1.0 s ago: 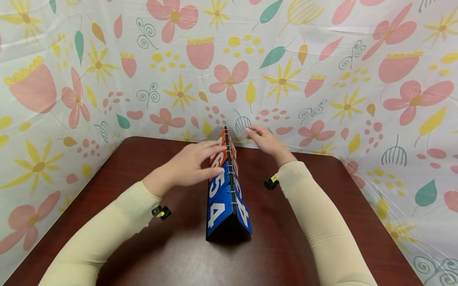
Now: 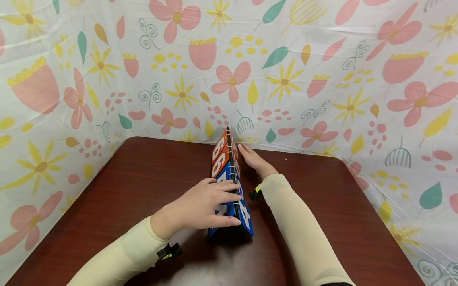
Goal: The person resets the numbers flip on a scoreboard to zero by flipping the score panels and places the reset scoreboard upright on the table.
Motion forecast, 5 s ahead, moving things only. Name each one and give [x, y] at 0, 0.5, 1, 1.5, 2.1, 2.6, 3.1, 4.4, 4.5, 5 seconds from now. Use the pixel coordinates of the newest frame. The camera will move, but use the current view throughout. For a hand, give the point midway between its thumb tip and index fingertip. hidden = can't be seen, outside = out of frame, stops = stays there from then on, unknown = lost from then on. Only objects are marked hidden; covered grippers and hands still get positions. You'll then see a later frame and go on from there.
orange score card numbered 6 and 5: [235, 149] [234, 150] [237, 152] [239, 153] [244, 146] [248, 137] [244, 122] [205, 143] [207, 147] [216, 152]
right hand: [247, 144] [242, 143] [246, 148] [250, 151] [261, 144] [270, 131] [262, 110] [222, 142] [223, 145] [227, 147]

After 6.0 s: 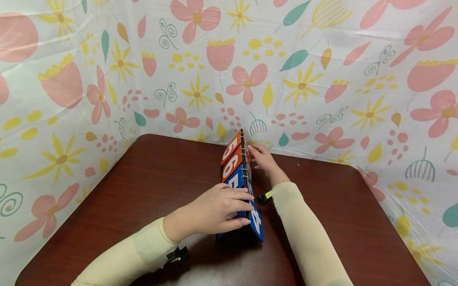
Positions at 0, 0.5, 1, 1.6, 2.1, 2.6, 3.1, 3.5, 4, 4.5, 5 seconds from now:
orange score card numbered 5 and 4: [248, 152] [247, 152] [253, 153] [256, 153] [260, 146] [261, 142] [262, 138] [263, 131] [251, 119] [222, 123] [222, 149]
right hand: [256, 145] [259, 151] [268, 153] [269, 155] [279, 149] [283, 142] [283, 136] [281, 125] [260, 108] [233, 127] [237, 145]

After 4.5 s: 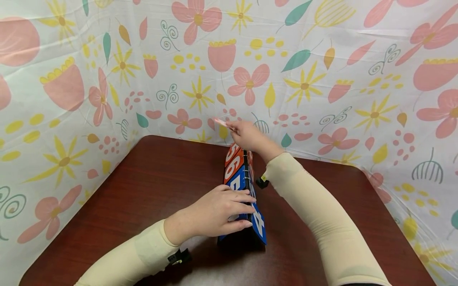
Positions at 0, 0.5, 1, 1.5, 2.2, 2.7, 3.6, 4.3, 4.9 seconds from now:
orange score card numbered 5 and 4: [224, 124] [223, 150] [228, 156] [234, 151] stops
orange score card numbered 4 and 3: [251, 154] [251, 154] [251, 154] [251, 154] [251, 154] [250, 152] [259, 151] [257, 149] [262, 143]
right hand: [234, 128] [239, 146] [244, 149] [250, 121] [267, 151] [264, 154] [272, 155] [269, 153] [281, 143]

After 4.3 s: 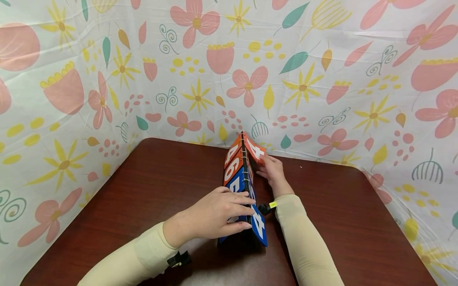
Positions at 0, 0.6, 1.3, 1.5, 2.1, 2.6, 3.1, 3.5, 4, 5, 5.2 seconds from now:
orange score card numbered 4 and 3: [255, 150] [261, 144] [261, 127] [259, 126] [253, 121] [229, 121] [219, 141] [224, 153] [230, 157] [233, 151] [233, 151]
right hand: [269, 154] [280, 144] [277, 120] [273, 121] [257, 122] [238, 127] [236, 141] [239, 149] [242, 151] [261, 148] [259, 152]

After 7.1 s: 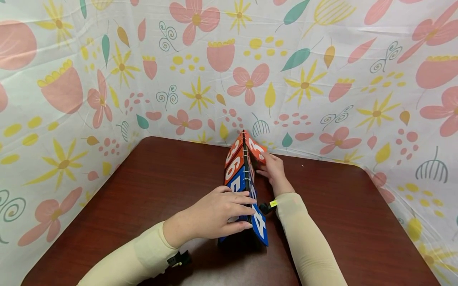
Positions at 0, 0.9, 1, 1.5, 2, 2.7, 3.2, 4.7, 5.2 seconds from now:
orange score card numbered 3 and 2: [257, 149] [263, 141] [264, 139] [262, 125] [253, 118] [221, 129] [223, 149] [234, 150] [234, 150]
right hand: [270, 152] [285, 137] [286, 132] [276, 118] [258, 119] [236, 135] [239, 147] [261, 138] [258, 152]

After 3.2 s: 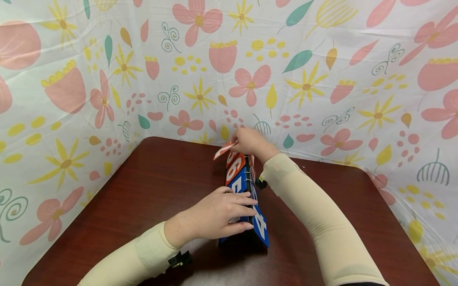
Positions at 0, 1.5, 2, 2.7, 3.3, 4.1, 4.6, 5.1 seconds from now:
orange score card numbered 3 and 2: [224, 150] [236, 151] stops
orange score card numbered 2: [257, 154] [257, 154] [257, 154] [255, 154] [260, 153] [258, 153] [264, 145] [269, 137]
right hand: [240, 148] [262, 139] [260, 153] [266, 157] [268, 160] [268, 155] [278, 149] [286, 131]

